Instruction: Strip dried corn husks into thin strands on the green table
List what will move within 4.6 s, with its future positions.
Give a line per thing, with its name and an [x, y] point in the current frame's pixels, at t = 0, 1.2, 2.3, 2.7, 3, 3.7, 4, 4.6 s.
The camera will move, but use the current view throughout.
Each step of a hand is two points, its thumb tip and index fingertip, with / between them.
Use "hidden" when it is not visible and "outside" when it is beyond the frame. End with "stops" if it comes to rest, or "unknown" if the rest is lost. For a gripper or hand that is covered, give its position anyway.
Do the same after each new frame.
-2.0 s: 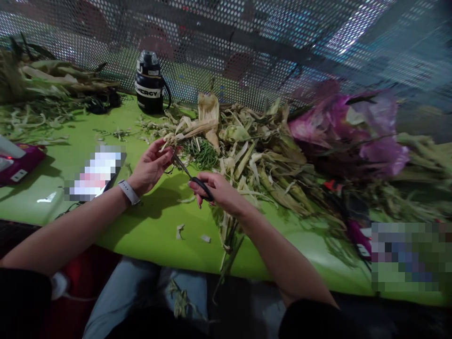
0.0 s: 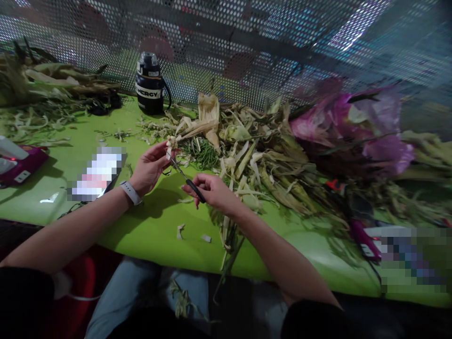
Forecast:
black-handled scissors: [188, 180] [206, 161] [196, 176] stops
small frayed husk strip: [170, 149] [173, 147] [195, 166] [189, 167] [183, 165] [194, 169] stops
left hand: [172, 157]/[169, 144] [172, 154]/[171, 147] [192, 171]/[193, 170] [187, 171]/[187, 176] [177, 152]/[181, 155] [192, 172]/[196, 179] [190, 169]/[197, 177] [193, 173]/[188, 179]
right hand: [179, 191]/[192, 192] [197, 169]/[205, 173] [214, 151]/[219, 165] [265, 132]/[256, 152] [235, 140]/[230, 158] [202, 162]/[203, 168] [203, 161]/[200, 165] [198, 163]/[196, 168]

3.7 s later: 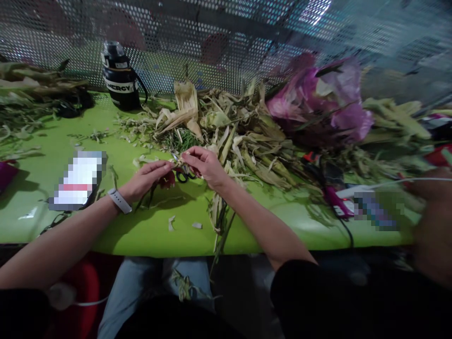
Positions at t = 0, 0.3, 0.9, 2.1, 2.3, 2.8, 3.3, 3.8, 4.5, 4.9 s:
small frayed husk strip: [175, 163] [175, 163] [174, 163] [172, 164] [170, 161] [165, 160] [164, 157] stops
left hand: [174, 167]/[179, 172] [171, 164]/[180, 170] [174, 167]/[170, 173] [172, 166]/[175, 169] [169, 162]/[172, 165] [160, 154]/[164, 158] [159, 154]/[161, 157] [157, 152]/[160, 159] [164, 158]/[165, 163] [160, 156]/[162, 163]
right hand: [181, 155]/[184, 161] [182, 155]/[181, 158] [178, 157]/[178, 162] [229, 119]/[226, 129] [229, 117]/[224, 127] [215, 125]/[211, 129] [179, 161]/[181, 168] [160, 103]/[162, 116] [213, 127]/[217, 110] [194, 101]/[195, 103]

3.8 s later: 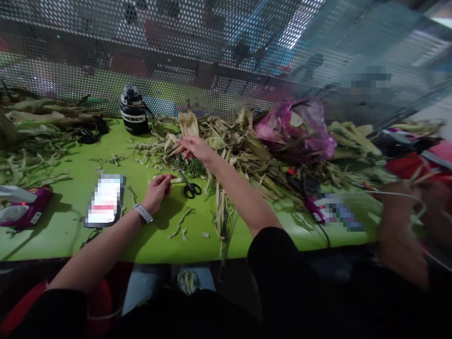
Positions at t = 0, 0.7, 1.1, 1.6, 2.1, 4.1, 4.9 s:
pale corn husk cluster on a stem: [187, 128] [187, 128] [186, 131] [214, 101] [226, 101] [187, 169] [195, 163]
left hand: [174, 175]/[175, 180] [180, 181]/[179, 184] [178, 179]/[177, 183] [179, 179]/[178, 183] [176, 175]/[176, 176] [185, 182]/[182, 185] [182, 183]/[170, 162]
right hand: [177, 138]/[177, 146] [215, 151]/[218, 137] [198, 129]/[199, 129] [228, 96]/[225, 103] [242, 100]/[238, 108] unknown

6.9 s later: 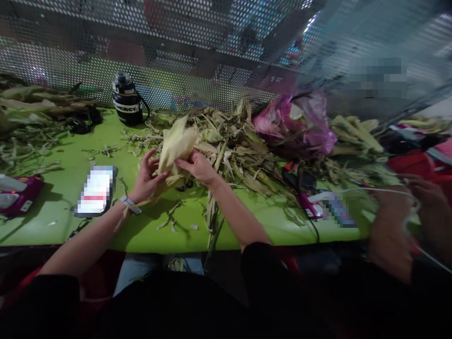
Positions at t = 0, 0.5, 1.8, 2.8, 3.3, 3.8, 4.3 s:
pale corn husk cluster on a stem: [176, 150] [171, 155] [141, 152] [148, 166] [135, 144] [172, 153] [169, 149]
left hand: [169, 176]/[157, 151] [171, 179]/[171, 167] [148, 158]/[147, 156] unknown
right hand: [173, 162]/[172, 154] [170, 164]/[171, 160] [160, 202]/[167, 203] [155, 181]/[158, 186] [179, 155]/[183, 156] [166, 169]/[173, 168] [178, 154]/[180, 152]

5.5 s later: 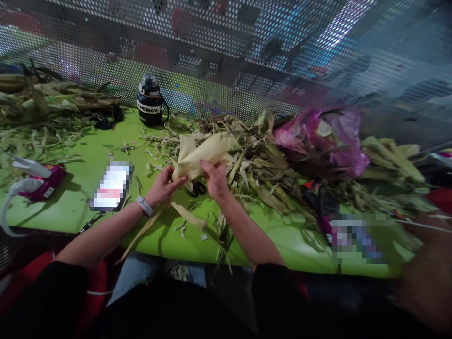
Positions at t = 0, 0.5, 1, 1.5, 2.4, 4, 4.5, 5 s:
pale corn husk cluster on a stem: [199, 157] [193, 159] [190, 167] [189, 167] [183, 174] hidden [202, 176] [197, 180]
left hand: [188, 179]/[178, 178] [185, 177]/[179, 165] [183, 173]/[180, 167] [181, 172]/[172, 168] [180, 172]/[172, 162] [169, 159]/[157, 145] [193, 202]/[198, 196] [193, 222]/[195, 205]
right hand: [199, 163]/[197, 158] [202, 155]/[196, 154] [201, 158]/[197, 150] [209, 155]/[204, 160] [205, 157]/[204, 161] unknown

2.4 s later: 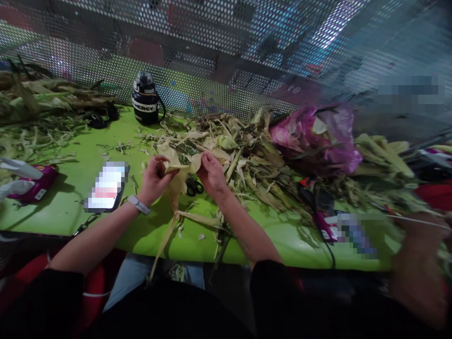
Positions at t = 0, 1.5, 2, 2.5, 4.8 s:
pale corn husk cluster on a stem: [179, 173] hidden [198, 175] [194, 180] [251, 112]
single pale husk leaf: hidden hidden [162, 173] [164, 179] [185, 173]
left hand: [177, 172]/[168, 162] [165, 158]/[153, 144] [190, 202]/[195, 195] [190, 222]/[192, 205] [169, 158]/[178, 171]

